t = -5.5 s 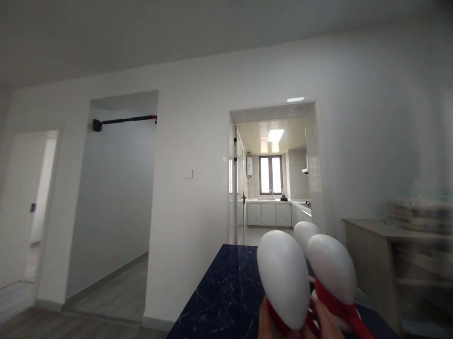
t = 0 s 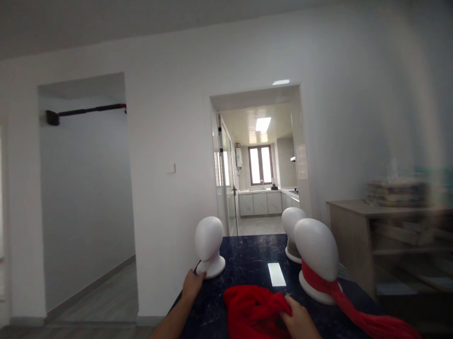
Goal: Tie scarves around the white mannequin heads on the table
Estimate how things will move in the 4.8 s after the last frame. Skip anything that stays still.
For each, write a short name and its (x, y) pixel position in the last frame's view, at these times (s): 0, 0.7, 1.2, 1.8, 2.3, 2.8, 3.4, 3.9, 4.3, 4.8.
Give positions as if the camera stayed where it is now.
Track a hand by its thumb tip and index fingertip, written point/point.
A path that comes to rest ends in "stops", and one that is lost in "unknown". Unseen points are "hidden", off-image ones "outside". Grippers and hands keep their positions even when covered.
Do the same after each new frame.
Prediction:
white mannequin head: (317, 256) (317, 256) (317, 256) (317, 256) (315, 255) (304, 268) (285, 278) (291, 289) (299, 296) (299, 296)
bright red scarf: (255, 310) (265, 299) (242, 294) (234, 285) stops
coral red scarf: (343, 302) (343, 302) (343, 302) (343, 302) (334, 288) (320, 297) (302, 325) (297, 338) outside outside
left hand: (205, 270)/(201, 266) (278, 286)/(272, 271) (251, 267)/(251, 273) (271, 307)/(271, 293) (274, 311)/(277, 309) (288, 311)/(274, 281) (296, 307)/(266, 270) (291, 327)/(280, 316) outside/(295, 324) (257, 301)/(254, 313)

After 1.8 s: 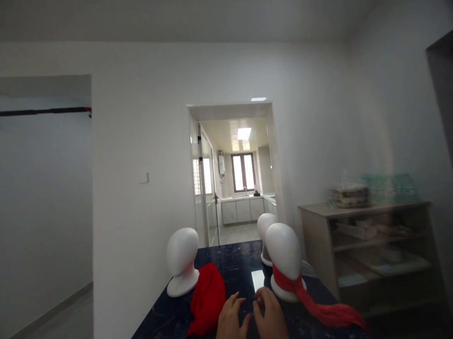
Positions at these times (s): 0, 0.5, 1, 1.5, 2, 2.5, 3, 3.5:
white mannequin head: (285, 258) (283, 259) (271, 273) (251, 285) (258, 295) (262, 301) stops
coral red scarf: (311, 303) (299, 288) (285, 298) (265, 328) outside outside outside outside
left hand: (244, 317)/(244, 303) (245, 321)/(248, 319) (256, 318)/(246, 290) (261, 312)/(238, 280) (258, 333)/(250, 325) outside/(260, 330) (227, 313)/(223, 326) outside/(235, 310)
right hand: (258, 303)/(255, 300) (299, 287)/(299, 278) (287, 299)/(285, 296) outside/(259, 311) outside/(258, 332) outside/(273, 333) (291, 308)/(287, 302) outside/(271, 308)

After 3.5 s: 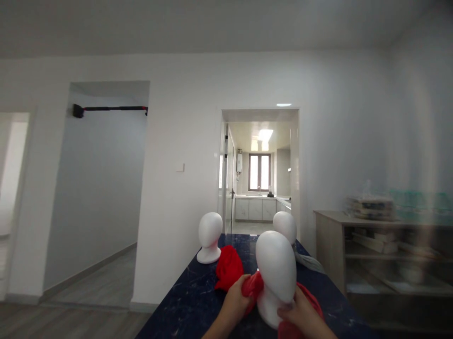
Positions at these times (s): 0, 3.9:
white mannequin head: (276, 273) (195, 255)
coral red scarf: (273, 307) (229, 272)
left hand: (251, 301)/(252, 279) (247, 310)/(245, 310)
right hand: (284, 310)/(281, 285) (291, 297)/(286, 290)

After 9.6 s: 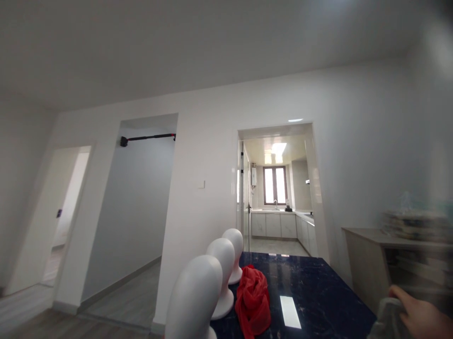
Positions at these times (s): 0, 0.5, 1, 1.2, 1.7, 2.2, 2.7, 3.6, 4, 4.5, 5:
white mannequin head: (193, 302) (195, 296) (199, 280) stops
gray scarf: hidden (355, 302) (289, 286) (269, 314) (263, 295) (259, 292) (255, 286) stops

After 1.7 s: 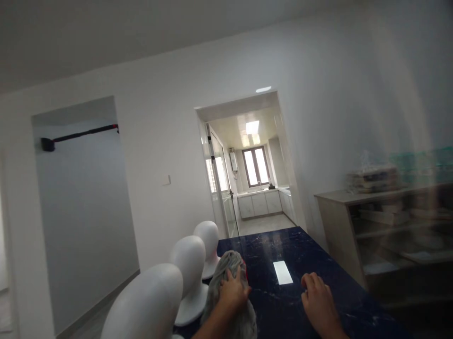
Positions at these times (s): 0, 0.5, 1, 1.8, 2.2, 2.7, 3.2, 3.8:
gray scarf: (231, 292) (231, 285) (224, 284) stops
left hand: (246, 290)/(238, 268) (239, 278)/(239, 262) (287, 316)/(280, 294) unknown
right hand: (310, 291)/(301, 289) (308, 291)/(301, 289) (305, 292)/(299, 289) (294, 295)/(290, 284) stops

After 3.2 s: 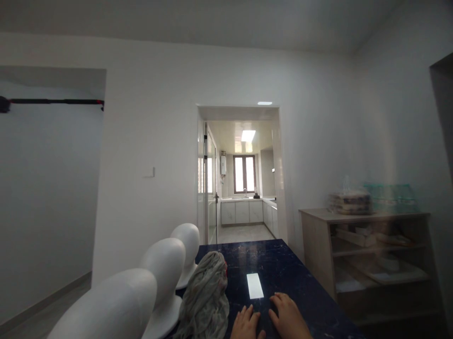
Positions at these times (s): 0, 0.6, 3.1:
white mannequin head: (110, 309) (110, 309) (232, 280)
left hand: (260, 337)/(259, 315) (261, 337)/(259, 315) (242, 297)/(229, 281)

